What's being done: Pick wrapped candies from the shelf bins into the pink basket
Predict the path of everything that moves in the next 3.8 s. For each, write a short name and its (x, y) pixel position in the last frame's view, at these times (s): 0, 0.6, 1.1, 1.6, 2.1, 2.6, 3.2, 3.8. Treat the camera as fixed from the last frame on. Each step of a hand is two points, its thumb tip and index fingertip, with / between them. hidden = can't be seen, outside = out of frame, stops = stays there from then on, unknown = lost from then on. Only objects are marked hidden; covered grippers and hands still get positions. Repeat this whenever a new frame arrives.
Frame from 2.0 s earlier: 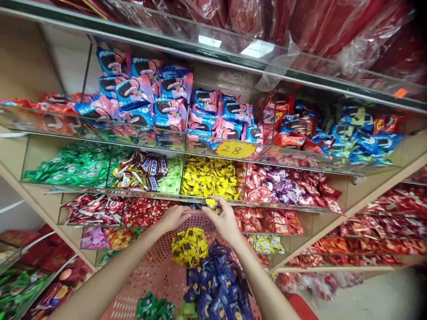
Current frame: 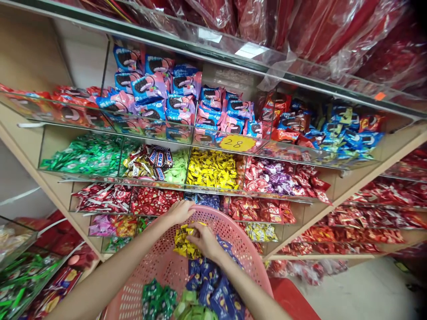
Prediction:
pink plastic basket: (189, 274) (195, 272) (195, 268) (198, 260) (202, 251) (201, 253) (199, 254) (199, 256)
yellow wrapped candy: hidden hidden hidden hidden hidden hidden (214, 187) (208, 203)
left hand: (195, 210)/(194, 209) (206, 203)/(199, 212) (202, 204)/(196, 210) (204, 200)/(198, 207) stops
right hand: (188, 236)/(186, 229) (194, 227)/(192, 219) (191, 224)/(192, 220) (195, 217)/(194, 214) (215, 174)/(214, 172) (216, 170)/(215, 175) (222, 174)/(220, 179) (218, 200)/(215, 203)

